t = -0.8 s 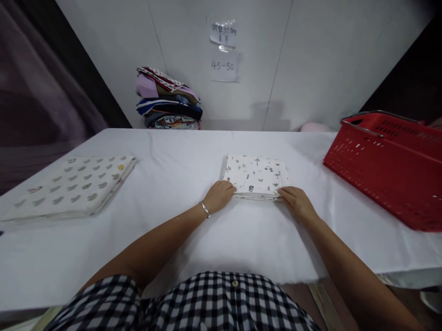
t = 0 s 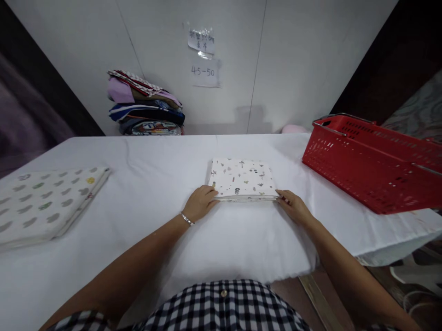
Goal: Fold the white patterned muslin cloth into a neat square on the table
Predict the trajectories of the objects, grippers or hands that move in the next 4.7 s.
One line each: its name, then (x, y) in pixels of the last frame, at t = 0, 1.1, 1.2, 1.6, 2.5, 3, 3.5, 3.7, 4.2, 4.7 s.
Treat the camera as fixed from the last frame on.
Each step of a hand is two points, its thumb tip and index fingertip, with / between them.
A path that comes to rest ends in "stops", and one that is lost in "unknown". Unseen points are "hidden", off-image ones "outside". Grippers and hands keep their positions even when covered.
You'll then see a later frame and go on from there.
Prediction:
left hand: (218, 200)/(219, 195) (217, 202)/(217, 206) (218, 205)/(219, 209) (213, 191)/(213, 194) (215, 185)/(213, 188) (216, 181)/(212, 182) (214, 180)/(212, 184) (215, 179)/(212, 182) (215, 177)/(213, 178) (215, 174)/(213, 177)
right hand: (279, 200)/(275, 192) (277, 191)/(278, 186) (278, 190)/(279, 184) (226, 207)/(224, 201) (217, 214)/(217, 213) stops

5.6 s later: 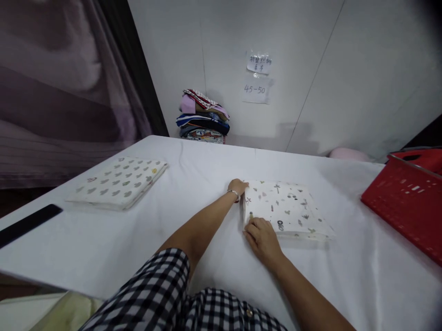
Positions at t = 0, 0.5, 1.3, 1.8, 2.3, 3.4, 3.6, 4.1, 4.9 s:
white patterned muslin cloth: (284, 208) (284, 207) (275, 213) (273, 204) stops
left hand: (247, 185)/(245, 187) (251, 190)/(241, 183) (243, 199)/(240, 189) (248, 211)/(243, 200) (255, 223)/(256, 222) (256, 225)/(257, 224) stops
right hand: (247, 231)/(245, 233) (247, 233)/(244, 233) (261, 262)/(255, 258) (299, 244)/(292, 243) (289, 241)/(283, 236) (293, 244)/(286, 239) stops

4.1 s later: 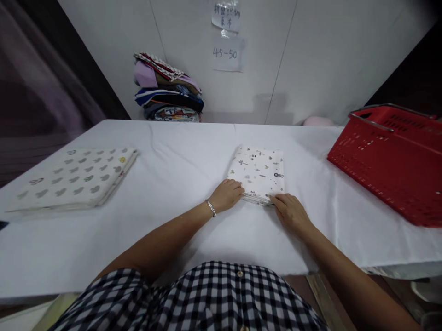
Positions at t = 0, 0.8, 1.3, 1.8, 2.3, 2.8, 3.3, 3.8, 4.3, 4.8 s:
white patterned muslin cloth: (256, 173) (256, 173) (255, 173) (254, 171) (242, 170) (244, 166) (244, 166) (239, 168) stops
left hand: (242, 195)/(243, 194) (244, 195)/(244, 194) (251, 201)/(255, 193) (256, 198)/(261, 197) (209, 183)/(223, 179) (236, 190)/(239, 188) (241, 193)/(240, 188) (212, 186)/(216, 187) (231, 187)/(235, 184) (232, 186)/(234, 186)
right hand: (277, 205)/(268, 198) (277, 203)/(270, 199) (276, 205)/(269, 201) (276, 205)/(269, 200) (259, 194)/(250, 187) (269, 175)/(262, 173) (270, 178)/(264, 175) (260, 193)/(254, 188) (278, 194)/(273, 191) (280, 192)/(273, 190)

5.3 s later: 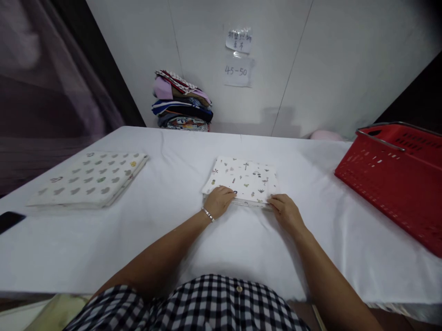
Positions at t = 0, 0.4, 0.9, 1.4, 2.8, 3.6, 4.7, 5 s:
left hand: (234, 197)/(237, 197) (232, 199)/(234, 199) (217, 198)/(219, 197) (206, 194)/(211, 194) (224, 196)/(227, 195) (222, 199)/(228, 196) (205, 187)/(214, 183) (221, 202)/(233, 197)
right hand: (271, 203)/(266, 201) (268, 210)/(263, 202) (267, 209)/(263, 204) (248, 202)/(244, 200) (246, 202)/(241, 200) (263, 207)/(253, 200) (267, 202)/(262, 200) (280, 191)/(276, 181)

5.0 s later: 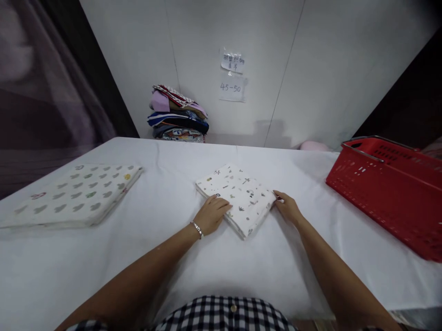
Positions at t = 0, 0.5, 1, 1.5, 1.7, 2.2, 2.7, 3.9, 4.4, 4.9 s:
white patterned muslin cloth: (238, 198) (237, 197) (239, 198) (249, 200) (248, 198) (248, 197) (250, 197) (257, 191) stops
left hand: (221, 214)/(233, 209) (221, 215)/(230, 212) (225, 215)/(233, 211) (237, 219)/(241, 211) (211, 196)/(216, 192) (204, 195)/(210, 193) (209, 206)/(214, 200) (237, 216)/(238, 212) (246, 212)/(247, 213) (245, 211)/(244, 213)
right hand: (277, 201)/(273, 191) (280, 201)/(273, 194) (276, 204)/(270, 194) (286, 199)/(282, 192) (264, 221)/(259, 215) (260, 227)/(253, 226) (279, 231)/(267, 224) (287, 213)/(278, 211) (284, 217)/(278, 214) (286, 218)/(277, 215)

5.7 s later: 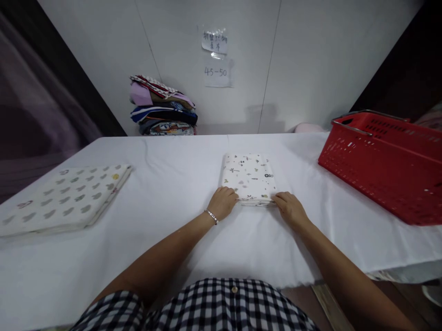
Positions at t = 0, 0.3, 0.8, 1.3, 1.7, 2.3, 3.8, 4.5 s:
white patterned muslin cloth: (248, 178) (248, 178) (248, 177) (248, 177) (248, 178) (246, 178) (230, 183) (229, 184)
left hand: (237, 199)/(237, 201) (240, 200)/(242, 198) (244, 203)/(242, 200) (243, 201)/(241, 201) (242, 201)/(241, 203) (243, 202)/(250, 198) (199, 206)/(207, 199) (217, 200)/(220, 200)
right hand: (279, 201)/(270, 199) (272, 202)/(264, 197) (269, 204)/(263, 199) (270, 200)/(264, 197) (273, 201)/(265, 198) (271, 204)/(263, 198) (276, 201)/(269, 195) (256, 200)/(250, 199)

